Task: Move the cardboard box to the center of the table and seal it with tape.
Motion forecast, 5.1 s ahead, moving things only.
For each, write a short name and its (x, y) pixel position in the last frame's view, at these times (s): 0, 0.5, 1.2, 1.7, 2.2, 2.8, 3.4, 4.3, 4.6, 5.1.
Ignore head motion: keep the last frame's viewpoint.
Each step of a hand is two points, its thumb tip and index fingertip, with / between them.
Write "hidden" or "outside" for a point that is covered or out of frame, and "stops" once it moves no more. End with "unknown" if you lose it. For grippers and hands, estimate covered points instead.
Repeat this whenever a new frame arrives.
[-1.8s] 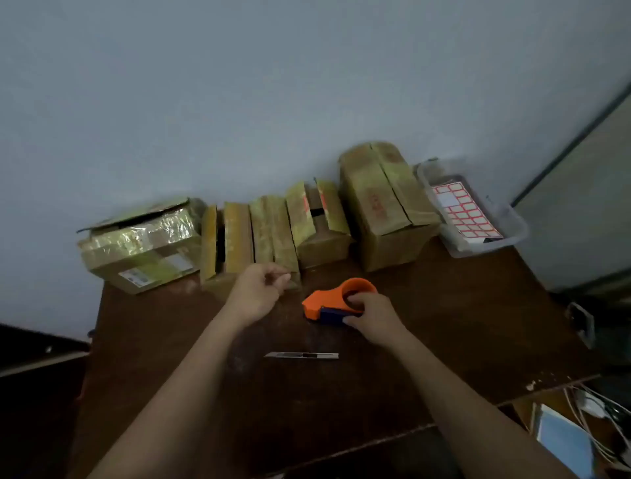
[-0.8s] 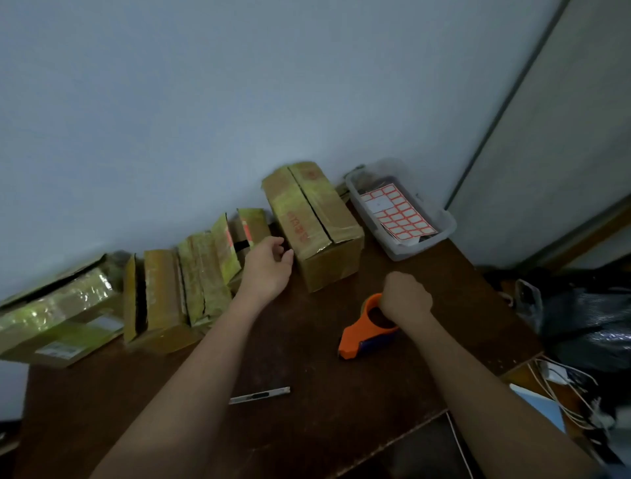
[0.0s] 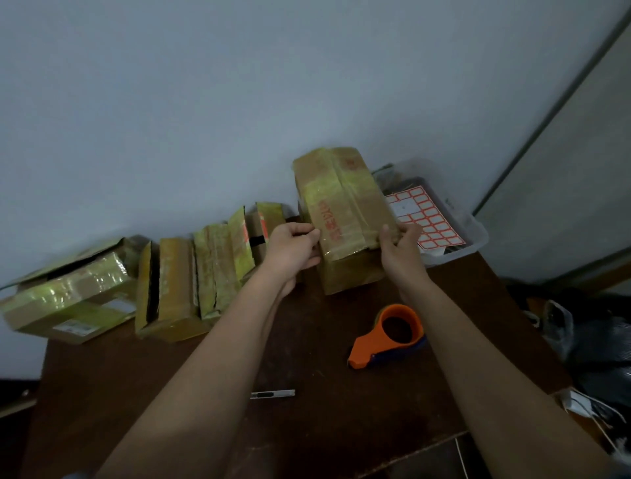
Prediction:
large cardboard box with red print: (345, 217) (310, 219) (228, 461) (245, 426) (250, 391) (256, 387) (256, 383) (243, 392) (243, 390) (245, 386)
orange and blue tape dispenser: (388, 336) (388, 336) (388, 336) (388, 336) (388, 336) (388, 336) (388, 336) (386, 342) (385, 337) (384, 320)
left hand: (316, 231)/(315, 229) (275, 247)/(249, 254) (141, 460)/(121, 435) (173, 457)/(144, 440) (186, 405)/(147, 406) (153, 395)/(164, 408) (169, 397)/(167, 410) (311, 381)/(286, 336) (312, 381)/(287, 335) (302, 376)/(290, 334)
right hand: (385, 223)/(395, 221) (400, 233)/(407, 225) (292, 405)/(287, 402) (299, 372)/(289, 366) (310, 356)/(308, 337) (306, 362)/(307, 376) (308, 361)/(304, 343) (400, 362)/(402, 325) (389, 357)/(395, 333) (404, 350)/(397, 328)

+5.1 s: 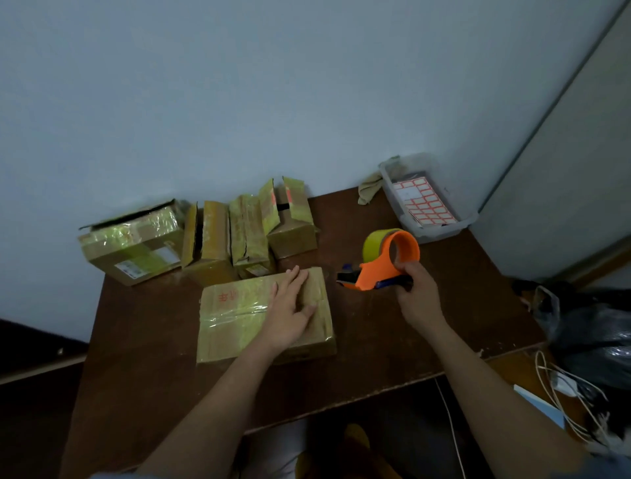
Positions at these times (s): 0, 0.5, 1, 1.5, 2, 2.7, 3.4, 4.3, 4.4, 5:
orange and blue tape dispenser: (382, 262) (316, 244) (267, 266) (258, 259) (258, 257) (279, 261) (281, 286) (286, 288) (286, 289) (285, 294)
left hand: (315, 296)/(306, 267) (272, 270)/(277, 255) (221, 274)/(231, 284) (215, 285)/(224, 283) (219, 288)/(227, 287) (227, 282)/(239, 293) (184, 307)/(193, 320) (181, 313)/(191, 327) (182, 315)/(193, 329) (188, 315)/(196, 330)
right hand: (397, 288)/(392, 269) (333, 270)/(328, 252) (272, 257)/(265, 237) (281, 264)/(291, 226) (269, 250)/(265, 247) (270, 245)/(283, 243) (270, 270)/(294, 266) (269, 278)/(308, 268) (268, 280)/(305, 270) (271, 283)/(299, 278)

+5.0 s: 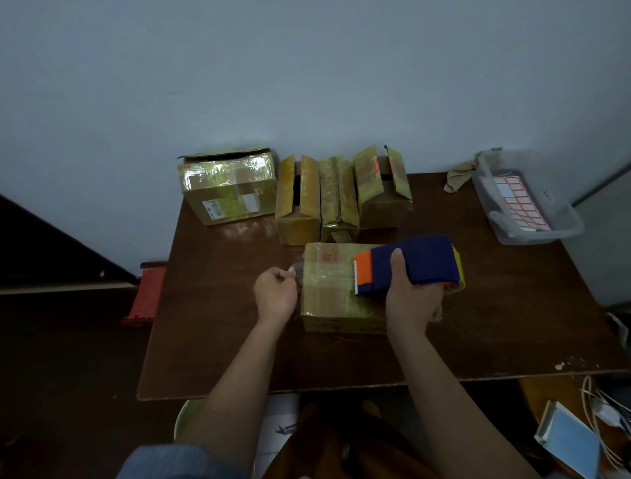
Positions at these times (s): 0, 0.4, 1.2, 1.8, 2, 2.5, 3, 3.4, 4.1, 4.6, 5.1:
orange and blue tape dispenser: (408, 266) (405, 266) (404, 267) (409, 267) (410, 267) (408, 267) (407, 267) (410, 268) (464, 273) stops
left hand: (289, 266)/(296, 283) (296, 274)/(299, 285) (328, 265)/(323, 240) (362, 298)/(330, 247) (364, 301)/(331, 247) (370, 317)/(337, 249) (371, 314)/(356, 267) (374, 316)/(334, 258) (374, 314)/(355, 261) (395, 311)/(380, 266) (418, 327)/(390, 263)
right hand: (397, 252)/(421, 253) (391, 251)/(415, 258) (390, 251)/(411, 254) (385, 256)/(406, 255) (385, 254)/(406, 258) (392, 255)/(416, 255) (390, 254)/(434, 250) (395, 254)/(418, 251) (449, 256)/(473, 252) (454, 260)/(468, 253) (456, 258)/(467, 255)

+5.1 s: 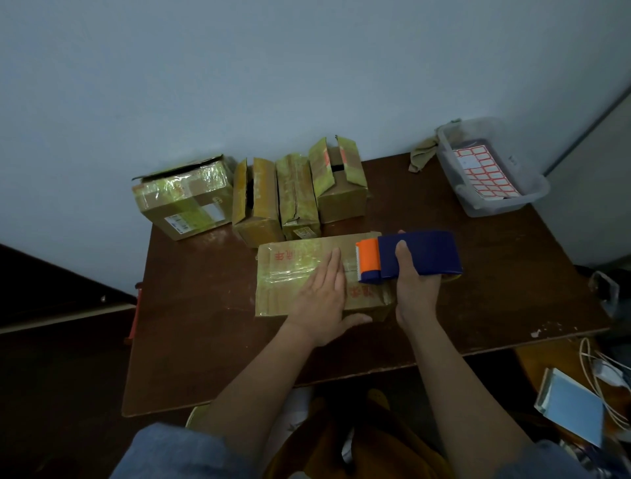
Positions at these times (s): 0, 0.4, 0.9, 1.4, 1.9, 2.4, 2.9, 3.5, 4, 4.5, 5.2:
orange and blue tape dispenser: (409, 257) (408, 257) (409, 259) (455, 252) (455, 259) (449, 268) (450, 269) (458, 269) (464, 267) (481, 275) (494, 284)
left hand: (370, 315)/(340, 254) (361, 308)/(353, 258) (372, 311)/(367, 256) (373, 310)/(368, 254) (376, 310)/(374, 254) (394, 302)/(385, 254) (388, 265)/(388, 237) (395, 260)/(395, 243) (393, 258)/(395, 252) (393, 258)/(395, 256) (391, 261)/(393, 260)
right hand: (398, 241)/(413, 235) (398, 243)/(415, 235) (402, 247)/(417, 239) (446, 239)/(473, 232) (447, 245)/(467, 240) (446, 253)/(459, 249) (447, 255)/(458, 249) (456, 255)/(469, 248) (458, 253)/(478, 249) (477, 258)/(499, 260) (471, 271)/(497, 268)

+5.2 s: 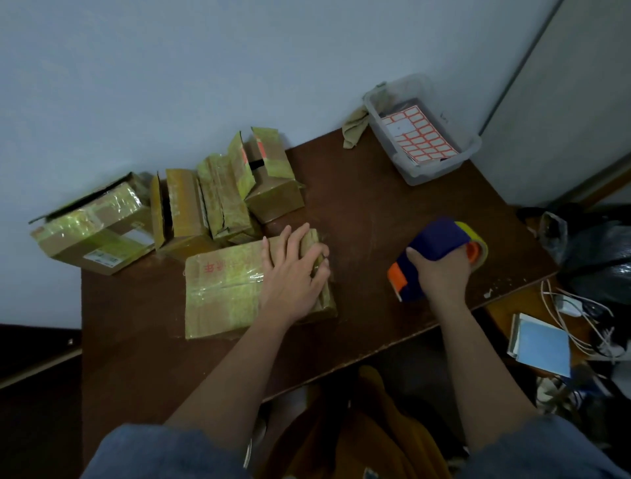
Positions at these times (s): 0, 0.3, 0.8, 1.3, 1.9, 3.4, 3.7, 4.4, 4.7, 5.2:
orange and blue tape dispenser: (436, 257) (411, 263) (400, 272) (410, 279) (411, 291) (410, 285) stops
left hand: (324, 258)/(327, 255) (325, 259)/(327, 256) (323, 259)/(327, 255) (325, 259)/(327, 256) (324, 260)/(326, 256) (399, 290)/(423, 260) (366, 260)/(398, 229) (269, 247)/(249, 223) (214, 269)/(177, 282) (195, 259)/(171, 274)
right hand: (410, 249)/(436, 240) (387, 265)/(400, 250) (422, 250)/(427, 241) (442, 262)/(443, 259) (462, 292)/(467, 287) (477, 339)/(487, 338) (452, 271)/(449, 257) (355, 235)/(350, 224) (298, 261)/(326, 238) (286, 247)/(329, 227)

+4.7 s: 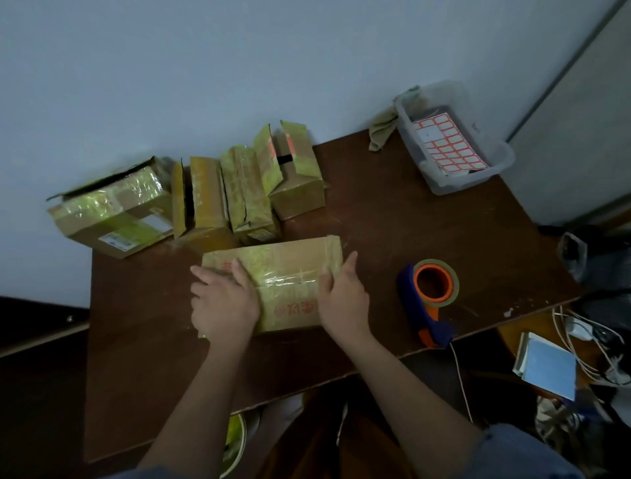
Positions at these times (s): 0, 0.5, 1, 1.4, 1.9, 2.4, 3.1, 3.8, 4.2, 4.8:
large cardboard box with red print: (273, 286) (275, 287) (272, 287) (271, 289) (271, 289) (271, 292) (300, 268) (336, 251) (337, 246) (337, 246)
left hand: (237, 265)/(196, 275) (219, 254)/(191, 266) (236, 265)/(206, 279) (262, 271)/(206, 279) (219, 271)/(213, 286) (259, 281)/(209, 256) (224, 218)/(229, 242) (326, 266)/(314, 236) (318, 242)/(311, 221) (344, 268)/(358, 263)
right hand: (324, 265)/(353, 243) (315, 249)/(356, 231) (313, 255)/(333, 223) (277, 271)/(336, 222) (314, 255)/(338, 223) (286, 291)/(318, 240) (365, 227)/(384, 237) (370, 262)/(387, 254) (427, 271)/(426, 275) (408, 301)/(419, 303)

